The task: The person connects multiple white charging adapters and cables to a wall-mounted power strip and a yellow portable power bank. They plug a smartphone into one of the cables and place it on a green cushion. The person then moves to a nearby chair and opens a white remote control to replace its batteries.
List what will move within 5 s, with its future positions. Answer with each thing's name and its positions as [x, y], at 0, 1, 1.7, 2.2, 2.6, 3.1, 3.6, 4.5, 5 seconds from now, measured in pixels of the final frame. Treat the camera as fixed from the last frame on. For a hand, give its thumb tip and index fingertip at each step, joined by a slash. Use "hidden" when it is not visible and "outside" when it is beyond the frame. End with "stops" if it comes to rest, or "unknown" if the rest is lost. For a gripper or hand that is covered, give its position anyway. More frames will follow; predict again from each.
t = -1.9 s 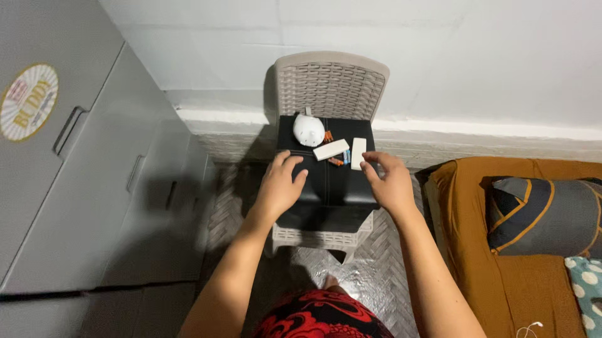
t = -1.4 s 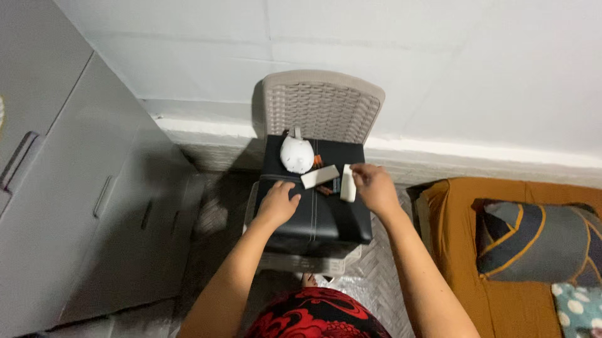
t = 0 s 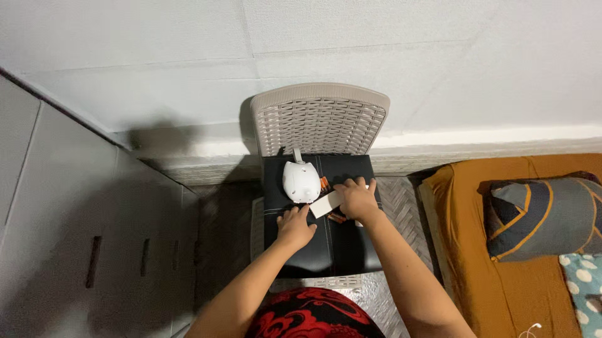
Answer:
white remote control: [327, 203] [334, 204] [326, 174] [317, 177] [321, 182] [327, 184] [322, 174] [307, 164] [303, 161]
white battery cover: hidden hidden hidden [315, 207] [317, 211] [321, 216] [321, 217] [320, 234] [320, 239]
left hand: [314, 227]/[305, 205] [307, 222]/[309, 220] [299, 169]/[328, 165] [287, 159]/[326, 145] [288, 164]/[330, 146] [298, 171]/[338, 152] [291, 151]/[332, 155] [286, 150]/[310, 146] [282, 150]/[307, 146]
right hand: [346, 204]/[336, 187] [348, 214]/[349, 193] [318, 207]/[338, 191] [325, 203]/[317, 212] [317, 206]/[315, 204] [326, 198]/[314, 203] [319, 204]/[324, 200] [326, 236]/[328, 231] [328, 234]/[329, 231]

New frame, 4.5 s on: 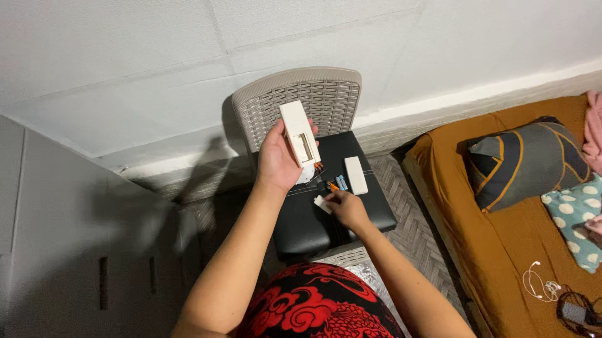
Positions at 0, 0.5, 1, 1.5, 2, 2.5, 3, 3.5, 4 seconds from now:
white remote control: [299, 133] [295, 132] [290, 137] [287, 137] [286, 139] [290, 133] [297, 124] [300, 126] [306, 128]
orange and black battery: [334, 187] [334, 187] hidden hidden hidden [325, 162] [326, 157] [328, 153] [319, 154]
left hand: [279, 119]/[299, 112] [275, 120]/[297, 113] [270, 124]/[292, 117] [266, 124]/[289, 119] [266, 126]/[288, 120] [270, 121]/[291, 114] [270, 113]/[298, 102] [273, 114]/[302, 104] [281, 116]/[307, 104]
right hand: [329, 204]/[329, 201] [330, 202]/[330, 200] [332, 187]/[336, 186] [329, 185]/[335, 185] [331, 185]/[336, 182] [329, 164]/[324, 162] [333, 160]/[330, 153] [339, 162]/[337, 151] [328, 175]/[321, 159]

